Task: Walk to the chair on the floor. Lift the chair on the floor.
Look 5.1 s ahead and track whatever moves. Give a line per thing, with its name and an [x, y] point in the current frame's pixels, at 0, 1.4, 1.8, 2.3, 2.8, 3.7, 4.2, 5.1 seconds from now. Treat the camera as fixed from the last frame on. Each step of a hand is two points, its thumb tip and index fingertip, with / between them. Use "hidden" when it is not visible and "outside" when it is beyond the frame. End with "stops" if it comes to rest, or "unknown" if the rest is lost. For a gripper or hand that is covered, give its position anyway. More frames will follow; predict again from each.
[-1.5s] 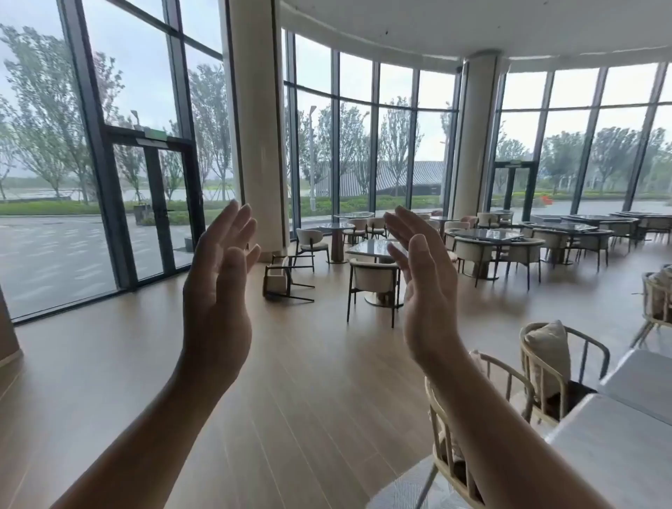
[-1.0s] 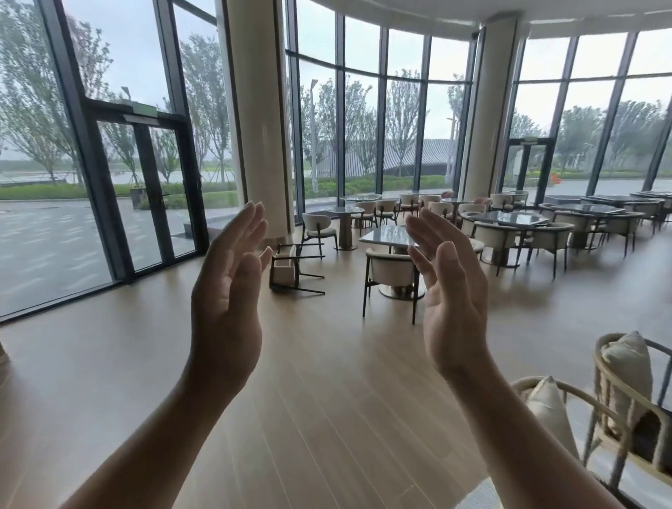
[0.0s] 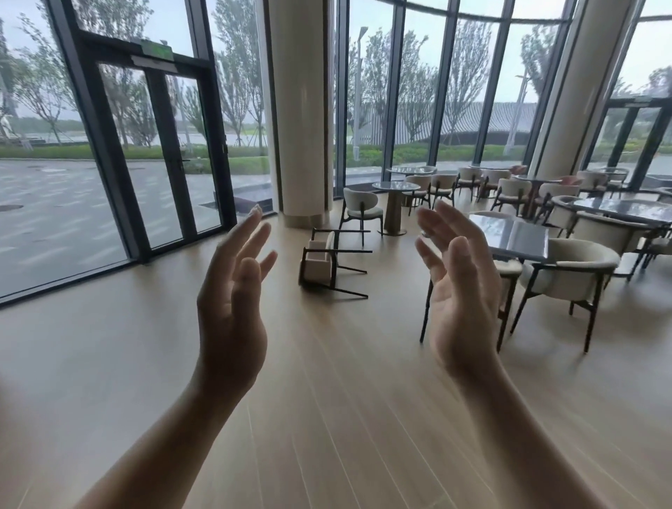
beige armchair with black legs: [320, 262] [320, 262] [320, 262] [320, 262] [320, 262] [320, 262] [320, 262] [329, 277]
left hand: [250, 249]/[258, 214] [261, 160]/[264, 156] [268, 156]/[271, 153] [292, 159]/[295, 156] [308, 169]/[312, 168] [312, 193]/[317, 195] [306, 238]/[309, 240] [309, 266]/[307, 267]
right hand: [456, 232]/[436, 201] [291, 157]/[292, 155] [290, 156]/[291, 154] [306, 161]/[308, 158] [309, 173]/[315, 172] [308, 198]/[313, 201] [303, 246]/[305, 252] [304, 279]/[301, 286]

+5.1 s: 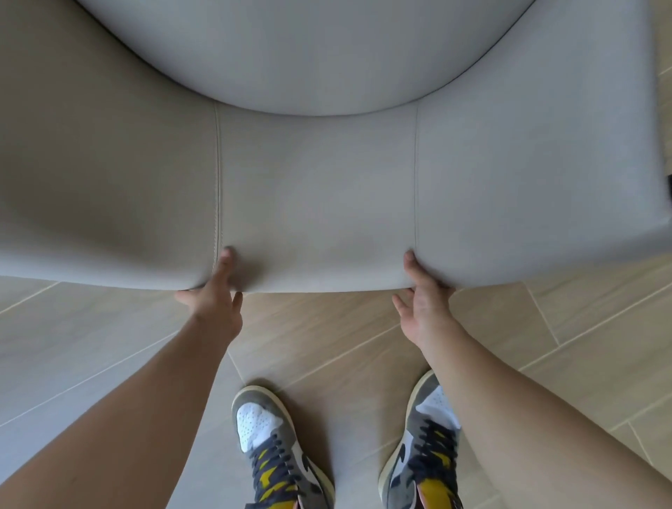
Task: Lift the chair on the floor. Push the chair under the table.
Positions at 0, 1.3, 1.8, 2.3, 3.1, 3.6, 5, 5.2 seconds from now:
beige armchair with black legs: [320, 115] [303, 19] outside hidden hidden hidden hidden hidden
left hand: [234, 246]/[205, 270] [103, 231]/[82, 270] unknown
right hand: [399, 252]/[425, 264] [499, 223]/[507, 276] unknown

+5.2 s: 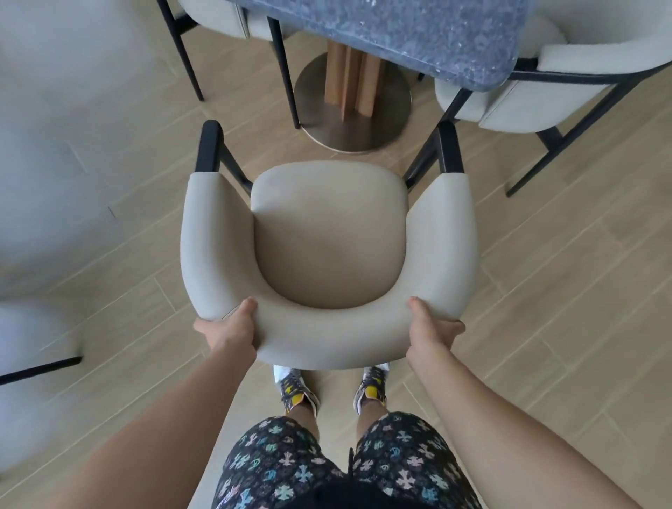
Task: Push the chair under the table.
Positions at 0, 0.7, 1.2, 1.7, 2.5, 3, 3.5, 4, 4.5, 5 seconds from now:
beige armchair with black legs: [330, 262] [327, 182] [349, 151] [346, 149] [286, 132] [286, 114] [302, 109] [291, 120] [292, 116] [293, 109]
left hand: [252, 297]/[216, 313] [247, 181]/[214, 187] [272, 140]/[237, 151] [267, 137]/[237, 152] [208, 123]/[185, 135] [209, 101]/[185, 113] [230, 98]/[204, 112] [208, 109]/[184, 118] [213, 102]/[190, 113] [216, 95]/[193, 108]
right hand: [409, 299]/[439, 315] [385, 228]/[411, 257] [410, 201]/[432, 234] [408, 202]/[429, 233] [348, 184]/[370, 213] [344, 163]/[366, 191] [368, 147]/[390, 174] [345, 167]/[365, 197] [350, 160]/[369, 185] [351, 145]/[372, 174]

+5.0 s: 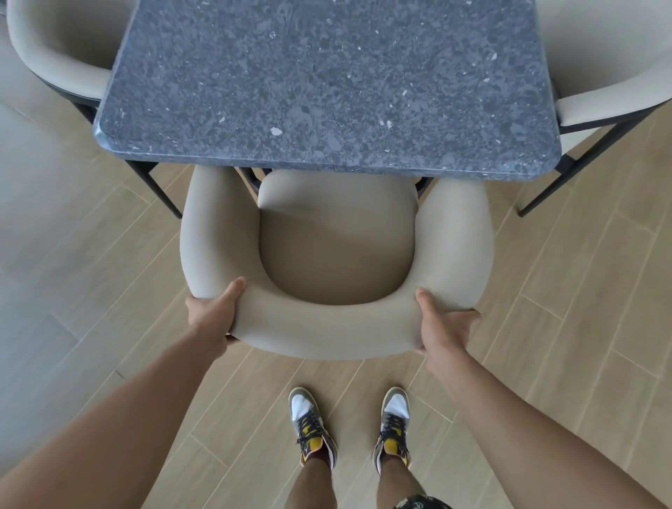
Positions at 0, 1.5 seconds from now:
right hand: [419, 286]/[448, 305] [427, 303]/[463, 322]

